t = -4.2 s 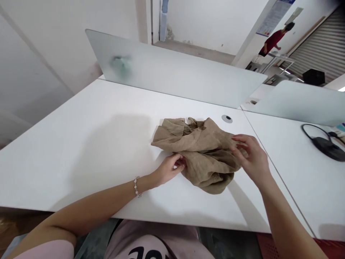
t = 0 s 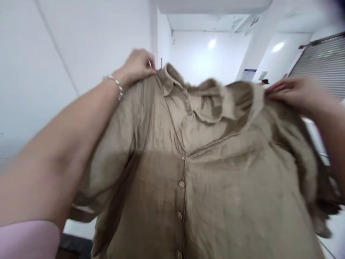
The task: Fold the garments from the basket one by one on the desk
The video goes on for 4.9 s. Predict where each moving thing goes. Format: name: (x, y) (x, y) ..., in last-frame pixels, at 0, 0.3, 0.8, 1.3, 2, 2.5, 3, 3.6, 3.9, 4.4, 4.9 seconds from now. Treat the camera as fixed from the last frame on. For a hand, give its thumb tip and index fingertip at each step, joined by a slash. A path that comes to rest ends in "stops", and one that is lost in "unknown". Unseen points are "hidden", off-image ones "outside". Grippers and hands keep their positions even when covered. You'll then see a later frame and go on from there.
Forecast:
olive-brown button-up shirt: (194, 180) (193, 201) (191, 203) (191, 203) (191, 203) (191, 203) (191, 198) (195, 196) stops
left hand: (155, 73)/(153, 70) (170, 126)/(172, 120) (176, 151)/(175, 146) (193, 144)/(191, 143) (193, 139)/(194, 140) (196, 140)/(195, 138) (195, 141)/(195, 141) (194, 139)/(196, 138) (193, 134)/(193, 134) (177, 132)/(180, 129) (176, 130)/(177, 127)

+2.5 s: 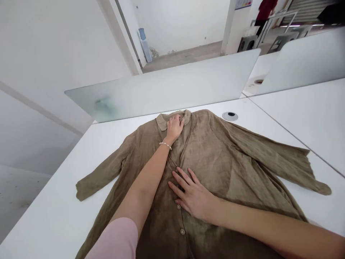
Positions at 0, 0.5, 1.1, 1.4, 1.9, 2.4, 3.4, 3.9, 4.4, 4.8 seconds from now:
olive-brown button-up shirt: (191, 191) (191, 185) (195, 181) (193, 180) (192, 182) stops
left hand: (183, 121)/(181, 118) (183, 123)/(183, 121) (181, 120)/(183, 118) (177, 115)/(178, 115) (158, 117)/(161, 112) (157, 115)/(156, 110) (168, 118)/(168, 118) (171, 120)/(172, 120) stops
right hand: (175, 201)/(168, 184) (193, 111)/(188, 111) (194, 108)/(191, 108) (189, 109)/(188, 110) (188, 116)/(185, 112) (187, 114)/(189, 114) (176, 124)/(176, 123) (176, 125)/(177, 122) (174, 120)/(177, 119) (179, 121)/(178, 122)

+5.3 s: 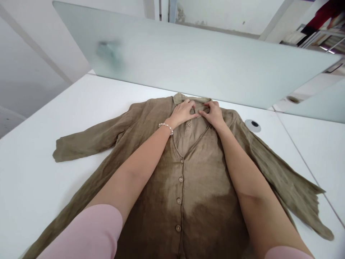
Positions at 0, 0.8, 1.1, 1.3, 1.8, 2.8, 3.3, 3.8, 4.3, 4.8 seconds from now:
left hand: (197, 115)/(195, 109) (198, 115)/(194, 110) (197, 115)/(194, 110) (197, 116)/(194, 110) (197, 116)/(193, 111) (192, 112)/(194, 110) (194, 109)/(194, 109) (193, 110)/(193, 110) (193, 109)/(193, 109) (190, 105)/(188, 107)
right hand: (198, 111)/(201, 105) (268, 145)/(269, 145) (294, 182)/(299, 181) (317, 184)/(323, 185) (319, 176)/(325, 181) (209, 123)/(212, 124) (229, 159)/(227, 146) (222, 137)/(221, 123) (190, 128)/(192, 120) (192, 128)/(192, 120)

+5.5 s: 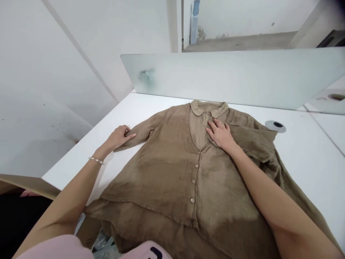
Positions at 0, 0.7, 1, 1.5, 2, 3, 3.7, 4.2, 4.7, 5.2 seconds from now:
olive-brown button-up shirt: (194, 176) (194, 177) (195, 178) (195, 179) (194, 178) (196, 181) (196, 181) (196, 181) (196, 181) (198, 184)
left hand: (135, 131)/(130, 132) (133, 109)/(130, 106) (187, 116)/(188, 108) (197, 130)/(199, 127) (183, 122)/(184, 120) (189, 126)/(188, 118) (188, 125)/(187, 117) (187, 125)/(186, 117) (186, 123)/(186, 117) (180, 115)/(178, 104)
right hand: (207, 128)/(208, 122) (207, 128)/(208, 122) (207, 128)/(207, 122) (209, 126)/(209, 120) (200, 132)/(201, 123) (206, 126)/(206, 121) (203, 134)/(203, 124) (252, 195)/(245, 173) (265, 162)/(259, 156) (240, 128)/(247, 120)

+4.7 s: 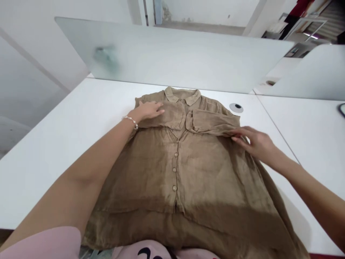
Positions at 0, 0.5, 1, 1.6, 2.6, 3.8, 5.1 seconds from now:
olive-brown button-up shirt: (181, 165) (181, 167) (181, 165) (185, 192) (177, 206) (178, 202) (178, 202)
left hand: (163, 110)/(162, 104) (156, 102)/(152, 89) (155, 94)/(152, 93) (95, 204)/(117, 199) (137, 213)/(137, 208) (148, 223)/(160, 199) (196, 175)/(199, 158)
right hand: (233, 137)/(228, 133) (212, 111)/(217, 103) unknown

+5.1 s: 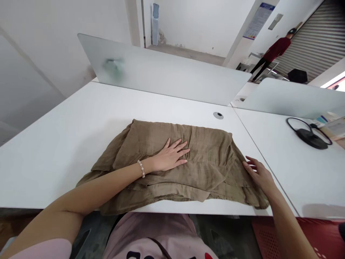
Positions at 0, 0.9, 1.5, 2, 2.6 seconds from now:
olive-brown button-up shirt: (178, 165) (158, 159) (146, 156) stops
left hand: (188, 162)/(190, 151) (177, 126)/(189, 134) (121, 134)/(121, 132) (107, 130)/(108, 122) (130, 141)/(131, 136)
right hand: (242, 161)/(243, 157) (175, 157)/(179, 130) (134, 190)/(126, 171) (143, 194)/(137, 180) (143, 194)/(137, 181)

